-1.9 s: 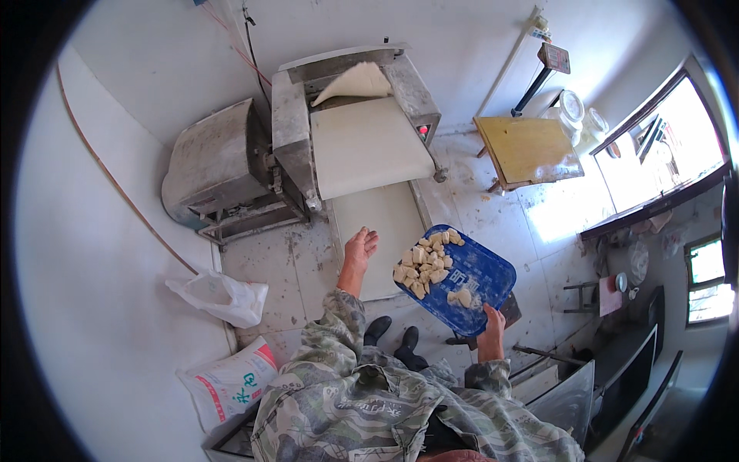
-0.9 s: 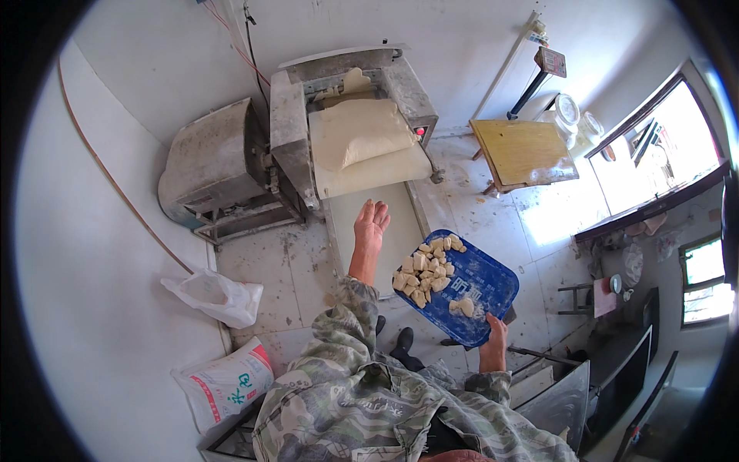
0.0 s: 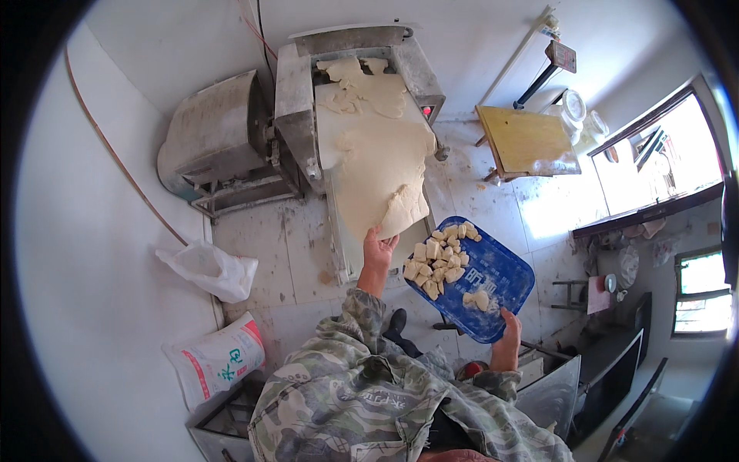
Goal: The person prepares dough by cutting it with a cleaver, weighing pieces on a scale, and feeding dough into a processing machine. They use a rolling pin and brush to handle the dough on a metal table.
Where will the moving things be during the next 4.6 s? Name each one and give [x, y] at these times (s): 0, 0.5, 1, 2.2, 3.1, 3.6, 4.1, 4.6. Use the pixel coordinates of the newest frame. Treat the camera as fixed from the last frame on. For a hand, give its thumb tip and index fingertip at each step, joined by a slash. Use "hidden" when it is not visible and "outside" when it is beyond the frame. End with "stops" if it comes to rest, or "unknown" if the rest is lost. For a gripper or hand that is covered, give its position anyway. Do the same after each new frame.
blue plastic tray: [469, 278] [460, 266] [437, 236] [448, 263] [450, 267] [433, 231] [437, 244] [460, 284]
pile of cut dough pieces: [439, 259] [427, 250] [379, 212] [370, 205] hidden hidden hidden hidden
flat dough sheet: [379, 167] [411, 241] [375, 200] stops
left hand: [378, 226]/[381, 219] [386, 268]/[394, 269] [372, 260]/[374, 261] [382, 229]/[383, 229] [377, 231]/[379, 229] [371, 242]/[375, 240] [362, 240]/[356, 234] [392, 246]/[394, 246]
right hand: [506, 309]/[499, 301] [493, 286]/[489, 282] [465, 249]/[463, 248] [479, 288]/[477, 283] [481, 293]/[478, 287] [457, 242]/[456, 242] [467, 270]/[468, 269] [474, 324]/[475, 320]

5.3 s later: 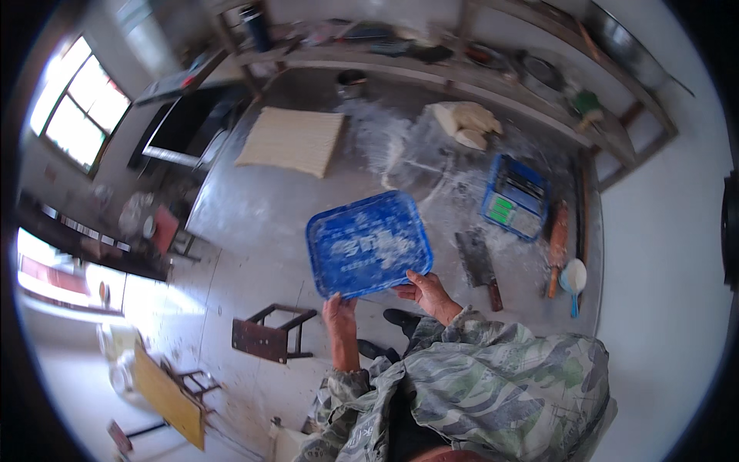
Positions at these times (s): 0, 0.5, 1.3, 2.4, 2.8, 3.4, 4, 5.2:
blue plastic tray: [368, 245] [505, 178] [504, 146] stops
metal cup with brush: [351, 84] [351, 84] [351, 84] [351, 84] [351, 84] [332, 96] [382, 104] [386, 102]
batch of long dough strips: [292, 141] [292, 141] [292, 141] [292, 141] [292, 141] [292, 141] [292, 141] [279, 155]
left hand: [337, 298]/[337, 290] [403, 252]/[407, 250] [391, 255]/[395, 256] [268, 216]/[267, 213] [256, 209]/[256, 204] [257, 193]/[258, 189] [262, 182]/[261, 170] [255, 180]/[259, 156]
right hand: [412, 270]/[405, 267] [515, 212]/[509, 212] [506, 227]/[494, 230] [341, 163]/[344, 166] [317, 111]/[320, 115] [325, 102]/[329, 105] [375, 110]/[378, 114] [288, 186]/[291, 168]

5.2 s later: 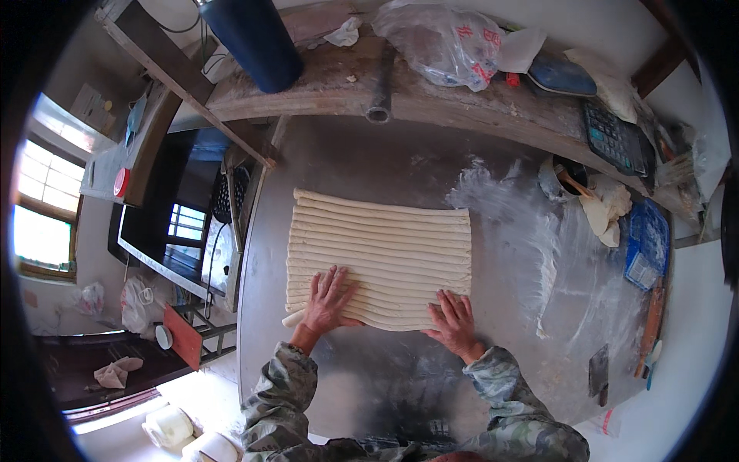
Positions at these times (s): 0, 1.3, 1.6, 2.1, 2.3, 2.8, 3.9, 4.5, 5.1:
batch of long dough strips: [380, 263] [376, 167] [386, 173] [388, 182] [386, 176] [381, 176] [374, 169] [385, 169] [382, 173]
left hand: [360, 325]/[355, 283] [331, 212]/[325, 171] [351, 156]/[340, 131] [353, 138]/[345, 125] [351, 136]/[343, 120] [339, 124]/[336, 110] [328, 222]/[326, 194] [332, 214]/[326, 172] [312, 214]/[306, 165]
right hand: [426, 330]/[431, 306] [450, 206]/[452, 176] [445, 148]/[447, 128] [455, 143]/[458, 133] [434, 139]/[438, 132] [430, 155]/[430, 139] [413, 229]/[415, 198] [342, 210]/[345, 179] [441, 221]/[444, 187]

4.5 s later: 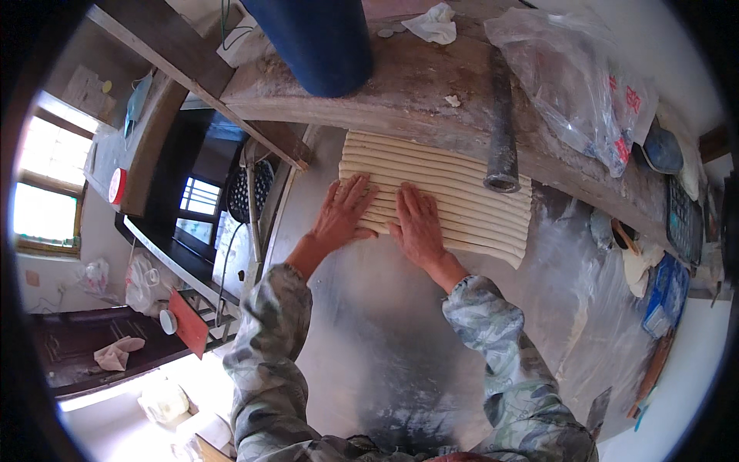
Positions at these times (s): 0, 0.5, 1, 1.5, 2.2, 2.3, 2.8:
left hand: [368, 236]/[366, 188] [345, 232]/[342, 177] [332, 232]/[312, 195] [335, 280]/[305, 255] outside outside outside
right hand: [381, 233]/[388, 199] [487, 256]/[498, 220] [501, 259]/[522, 233] [509, 319]/[529, 300] [506, 335]/[513, 319] [489, 349]/[493, 332] [370, 435]/[361, 425]

